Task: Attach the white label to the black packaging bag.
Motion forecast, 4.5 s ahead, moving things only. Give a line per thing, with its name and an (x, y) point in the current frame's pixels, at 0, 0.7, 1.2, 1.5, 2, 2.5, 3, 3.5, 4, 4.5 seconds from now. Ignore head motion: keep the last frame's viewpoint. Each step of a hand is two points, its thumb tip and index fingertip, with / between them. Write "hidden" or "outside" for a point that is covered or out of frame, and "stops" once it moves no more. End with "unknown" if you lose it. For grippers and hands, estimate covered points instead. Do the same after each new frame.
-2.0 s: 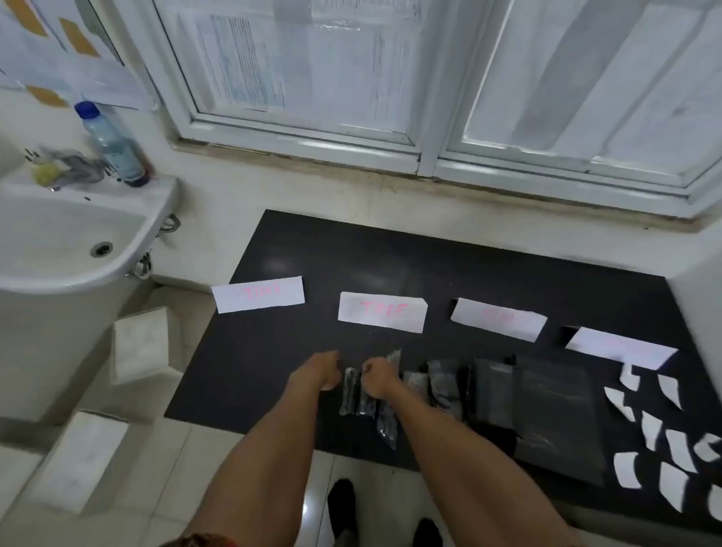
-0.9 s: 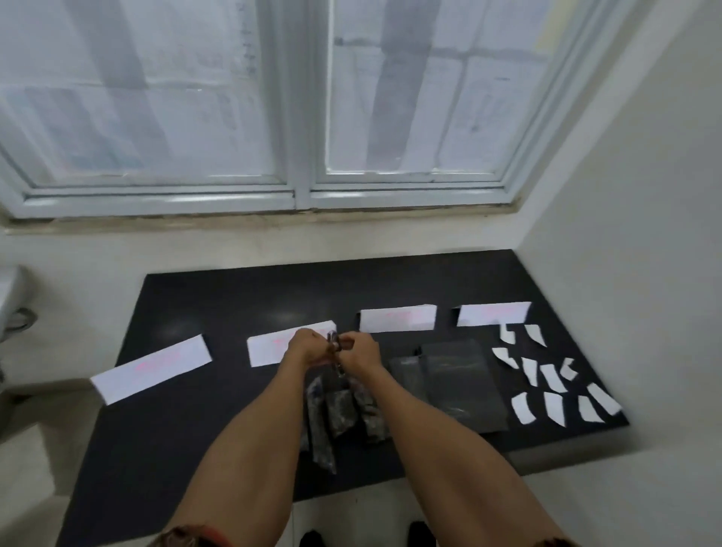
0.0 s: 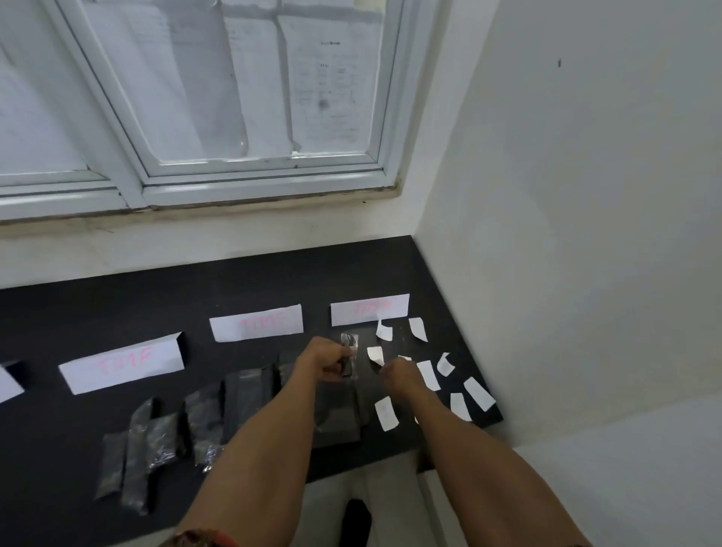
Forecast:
small narrow black bag: (349, 355) (351, 349) (348, 320) (353, 316) (357, 318) (354, 315) (355, 314) (348, 305) (342, 291) (353, 295)
white label: (386, 413) (386, 413) (366, 320) (360, 310) (357, 296) (356, 293) (352, 292) (340, 290) (340, 282) (351, 289)
left hand: (355, 353)/(349, 358) (346, 354)/(353, 344) (339, 334)/(346, 307) (344, 315)/(355, 301) (345, 317)/(355, 297) (351, 312)/(352, 292) (348, 315)/(356, 289) (346, 310)/(334, 279) (334, 292)/(330, 278) (344, 301)/(347, 273)
right hand: (392, 378)/(386, 378) (395, 378)/(392, 381) (381, 306)/(378, 307) (374, 299)/(370, 299) (371, 286)/(368, 286) (369, 282)/(364, 282) (357, 305)/(357, 286) (357, 301)/(354, 278) (354, 302)/(355, 282) (363, 300)/(363, 282)

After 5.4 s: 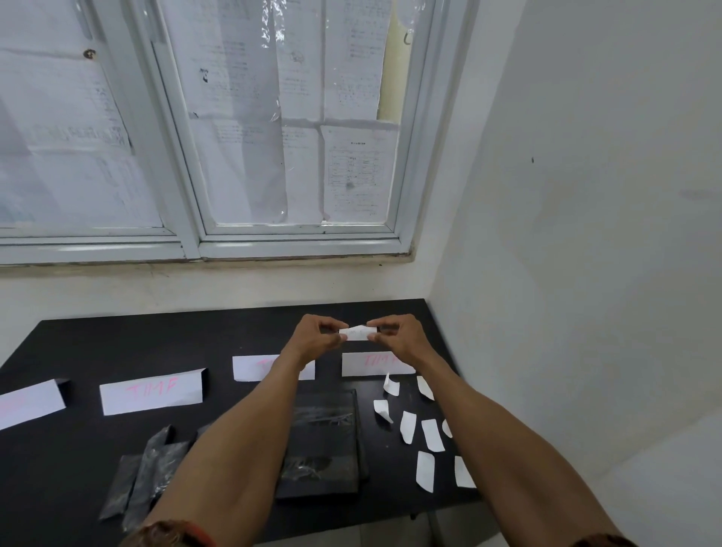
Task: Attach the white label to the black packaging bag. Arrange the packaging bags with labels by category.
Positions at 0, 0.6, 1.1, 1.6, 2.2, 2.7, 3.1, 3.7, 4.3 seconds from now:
small narrow black bag: (358, 335) (341, 341) (174, 396) (71, 481) (75, 483) (75, 475) stops
small flat black bag: (121, 486) (121, 486) (121, 486) (121, 486) (121, 486) (108, 477) (172, 378) (349, 345) (355, 338)
white label: (358, 333) (341, 339) (173, 395) (68, 479) stops
left hand: (343, 339)/(346, 330) (325, 340)/(330, 332) (154, 386)/(148, 377) (34, 490)/(49, 469) (43, 463)/(56, 446) (48, 456)/(59, 442) (154, 388)/(160, 377) (340, 347)/(343, 341) (352, 339)/(356, 333)
right hand: (370, 339)/(369, 325) (343, 342)/(343, 335) (168, 416)/(175, 402) (25, 501)/(48, 494) (92, 481)/(104, 471) (67, 498)/(95, 476) (126, 394)/(144, 383) (379, 399)/(379, 398) (387, 419)/(389, 414)

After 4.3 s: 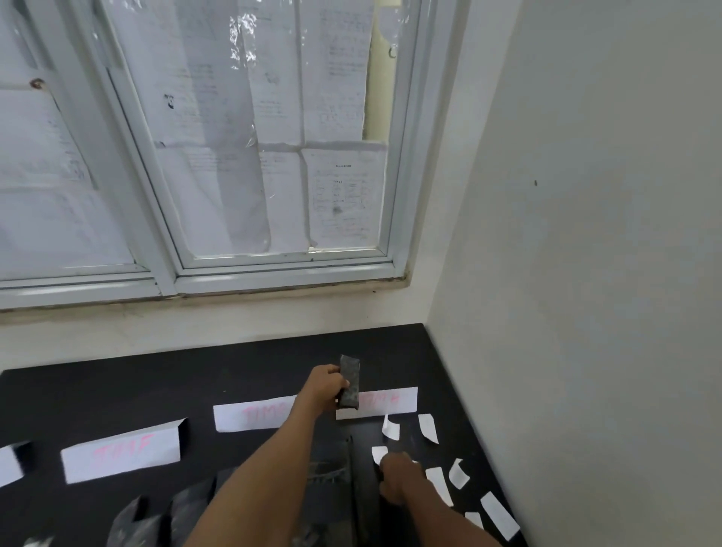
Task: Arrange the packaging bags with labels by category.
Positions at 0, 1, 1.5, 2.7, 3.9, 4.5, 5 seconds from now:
small flat black bag: (349, 381) (341, 374) (336, 377) (339, 373) (327, 380) (216, 410) (3, 521)
white label: (379, 455) (353, 362) (341, 361) (338, 361) (322, 377) (214, 407) outside
left hand: (344, 388)/(349, 379) (334, 390)/(342, 373) (323, 380)/(335, 367) (335, 394)/(338, 364) (303, 396)/(317, 372) (175, 439)/(179, 416) outside
right hand: (387, 478)/(389, 469) (352, 399)/(351, 396) (341, 398)/(345, 400) (348, 387)/(351, 373) (324, 405)/(334, 375) (217, 424)/(221, 406) outside

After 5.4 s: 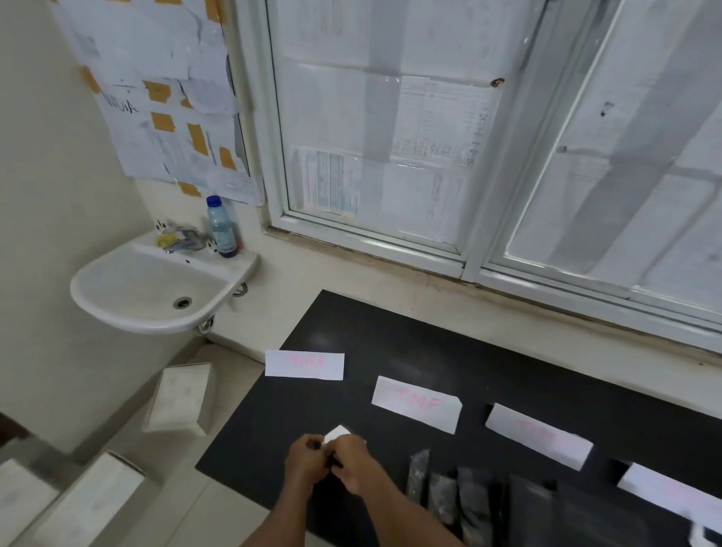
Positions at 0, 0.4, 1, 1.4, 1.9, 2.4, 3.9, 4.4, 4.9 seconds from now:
short thick black bag: (442, 496) (442, 496) (438, 490) (461, 456) (638, 465) outside (590, 419) (510, 392) (508, 384)
white label: (336, 434) (332, 438) (331, 452) stops
white label: outside outside outside outside outside outside (630, 439) (533, 399) (539, 388)
left hand: (326, 457)/(328, 446) (331, 463)/(337, 452) (395, 483)/(406, 469) (453, 459)/(446, 457) (653, 474)/(646, 475) outside (609, 430)/(592, 396) (525, 392)/(524, 380) (523, 393)/(527, 394)
right hand: (322, 453)/(325, 444) (329, 454)/(327, 434) (427, 501)/(451, 478) (453, 464)/(488, 446) (658, 506)/(703, 481) outside (664, 437)/(669, 419) (559, 391)/(559, 370) (565, 383)/(581, 367)

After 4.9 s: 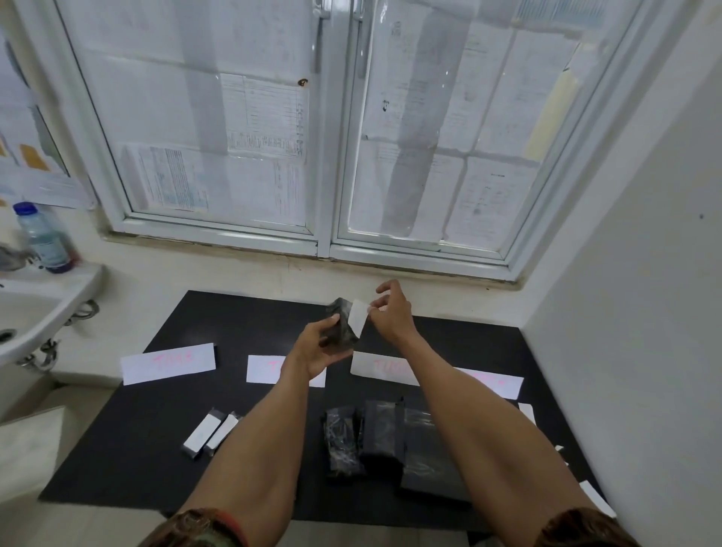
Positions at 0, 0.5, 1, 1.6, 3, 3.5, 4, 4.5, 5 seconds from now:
short thick black bag: (341, 323) (339, 332) (350, 331) (350, 338) (321, 330) (219, 380) (185, 411) (186, 412) (192, 403)
long narrow black bag: (291, 439) (291, 439) (291, 439) (291, 439) (291, 439) (291, 439) (291, 439) (285, 421) (287, 424)
white label: (358, 317) (376, 309) (365, 319) (355, 334) (324, 327) (227, 377) (190, 410) (188, 405) (191, 400)
left hand: (342, 321)/(349, 324) (353, 325)/(348, 325) (343, 319)/(353, 319) (350, 311)/(360, 327) (320, 319)/(324, 324) (235, 359)/(237, 374) (188, 428)/(198, 422) (194, 418)/(186, 408) (206, 425)/(212, 407)
right hand: (370, 307)/(378, 292) (388, 304)/(399, 288) (376, 307)/(379, 290) (363, 322)/(360, 298) (330, 339)/(333, 314) (223, 398)/(243, 385) (184, 439)/(200, 423) (250, 427)/(259, 417) (266, 450)/(275, 423)

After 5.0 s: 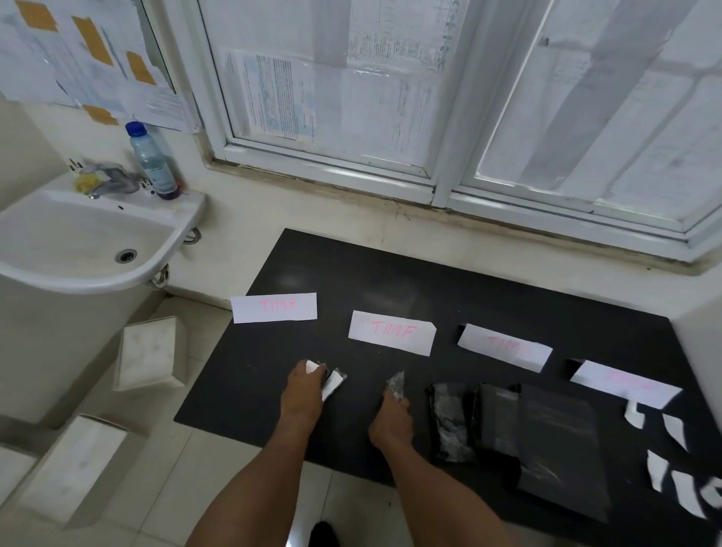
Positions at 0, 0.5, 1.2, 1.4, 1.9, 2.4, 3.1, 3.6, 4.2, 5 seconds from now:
short thick black bag: (315, 371) (302, 380) (318, 385) stops
long narrow black bag: (395, 395) (402, 383) (567, 390) (606, 412) (614, 436) (600, 432) (586, 377) (554, 343) (547, 333) (564, 334)
white label: (311, 367) (299, 380) (312, 381) stops
white label: (657, 470) (657, 470) (657, 470) (657, 470) (657, 470) (655, 465) (676, 380) (605, 342) (586, 333) (606, 331)
left hand: (321, 387)/(324, 368) (337, 389)/(333, 345) (603, 423)/(599, 412) (644, 440)/(647, 439) (665, 445)/(686, 452) (642, 429)/(667, 432) (641, 379)/(655, 380) (608, 342)/(616, 352) (593, 346)/(601, 338) (609, 362)/(611, 331)
right hand: (380, 423)/(386, 394) (388, 415)/(396, 376) (597, 427)/(629, 393) (663, 452)/(670, 418) (717, 496)/(707, 464) (693, 467)/(678, 460) (689, 385)/(714, 373) (614, 349)/(636, 333) (595, 343)/(617, 326) (633, 321)/(664, 311)

